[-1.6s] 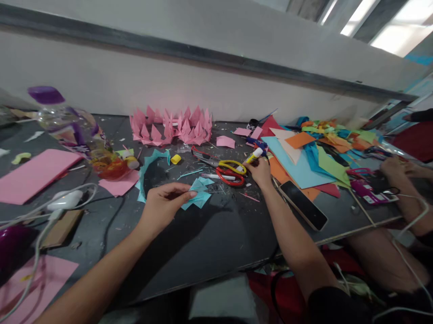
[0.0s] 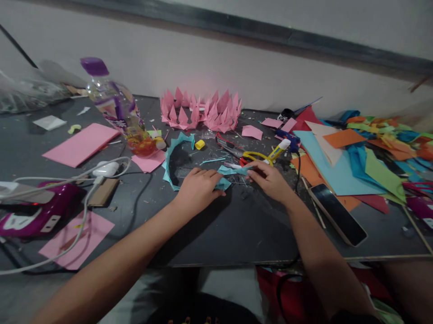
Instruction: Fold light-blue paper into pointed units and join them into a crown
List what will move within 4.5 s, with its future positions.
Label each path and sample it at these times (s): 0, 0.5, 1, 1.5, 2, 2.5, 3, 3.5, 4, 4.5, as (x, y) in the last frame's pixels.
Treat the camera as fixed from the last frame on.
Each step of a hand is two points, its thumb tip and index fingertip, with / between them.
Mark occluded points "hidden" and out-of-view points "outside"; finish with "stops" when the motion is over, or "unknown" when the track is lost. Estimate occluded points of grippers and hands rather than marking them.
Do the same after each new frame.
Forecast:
left hand: (222, 192)/(222, 179) (218, 187)/(220, 178) (218, 187)/(217, 183) (223, 185)/(222, 184) (224, 185)/(222, 185) (222, 183)/(221, 184) (223, 179)/(222, 181) (223, 182)/(224, 184) (220, 187)/(225, 188) (224, 190)/(227, 184)
right hand: (247, 172)/(242, 170) (238, 179)/(233, 179) (235, 179)/(228, 177) (232, 181)/(226, 179) (231, 182)/(224, 179) (231, 182)/(224, 176) (231, 181)/(225, 170) (234, 184)/(227, 175) (232, 183)/(226, 185) (234, 181)/(229, 182)

